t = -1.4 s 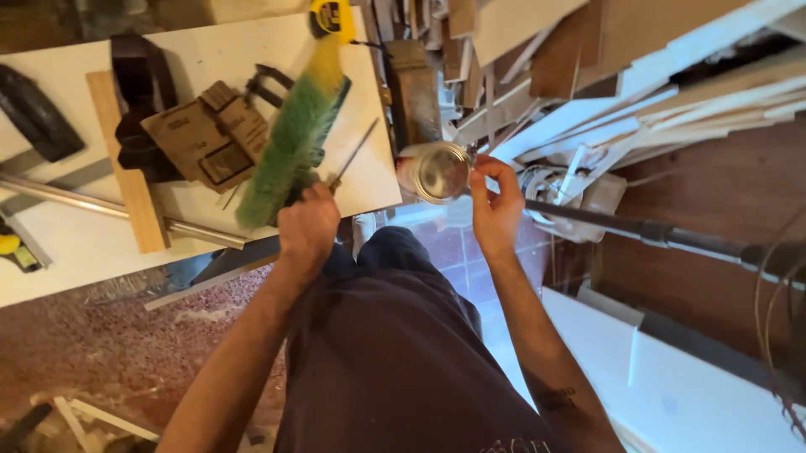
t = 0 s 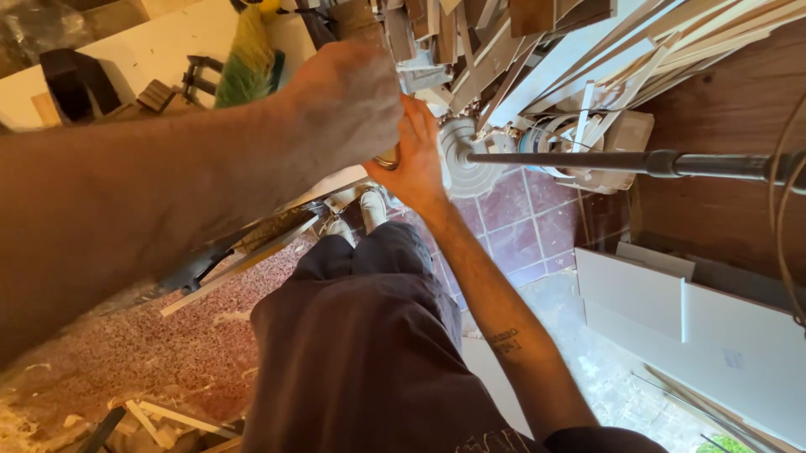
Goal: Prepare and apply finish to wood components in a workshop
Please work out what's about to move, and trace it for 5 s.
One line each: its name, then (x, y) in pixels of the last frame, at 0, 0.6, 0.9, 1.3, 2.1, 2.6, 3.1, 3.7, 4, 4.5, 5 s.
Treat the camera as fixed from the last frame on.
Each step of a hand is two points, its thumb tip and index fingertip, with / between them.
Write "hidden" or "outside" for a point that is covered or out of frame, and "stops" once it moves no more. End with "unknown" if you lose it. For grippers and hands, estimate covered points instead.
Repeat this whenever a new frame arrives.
small round metal can: (388, 154) (379, 148) (378, 145) (379, 140) (381, 136) (384, 132) (386, 129) (391, 132) (394, 130) stops
left hand: (341, 133)/(324, 121) (341, 107)/(333, 86) (357, 106)/(331, 101) (354, 102)/(343, 86) (358, 82)/(338, 66) (359, 75)/(337, 64) (372, 112)/(354, 56) (378, 65)/(368, 46) (374, 70)/(370, 48) (397, 77)/(382, 57) (391, 65)/(381, 51)
right hand: (364, 154)/(384, 110) (361, 160)/(385, 107) (360, 158)/(385, 102) (362, 158)/(386, 101) (363, 157)/(386, 104) (363, 159)/(392, 99) (364, 157)/(405, 96) (366, 158)/(409, 98) (367, 157)/(425, 95) stops

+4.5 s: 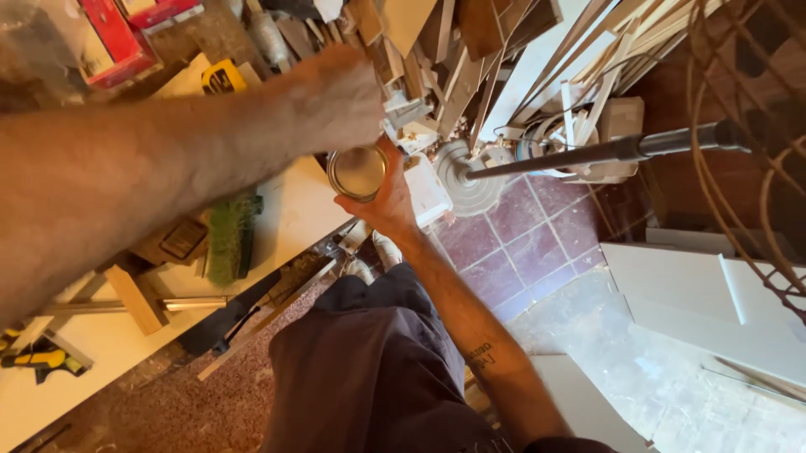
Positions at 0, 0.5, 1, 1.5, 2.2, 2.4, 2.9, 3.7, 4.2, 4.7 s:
small round metal can: (356, 171) (359, 169) (359, 173) (358, 176) (371, 193) (372, 194) (374, 198) hidden hidden hidden
left hand: (333, 132)/(311, 121) (327, 124)/(312, 116) (355, 116)/(338, 126) (362, 114)/(344, 120) (364, 144)/(352, 150) (384, 156)/(364, 164) (385, 149)/(362, 156) (354, 179)/(350, 182) (354, 190)/(341, 219) (323, 155)/(320, 193)
right hand: (341, 203)/(383, 140) (345, 201)/(383, 141) (343, 204)/(381, 143) (346, 209)/(381, 146) (348, 210)/(375, 171) (351, 213)/(364, 183) (345, 211)/(369, 166) (348, 191)/(368, 163) (375, 191)/(394, 170) (360, 179)/(379, 145)

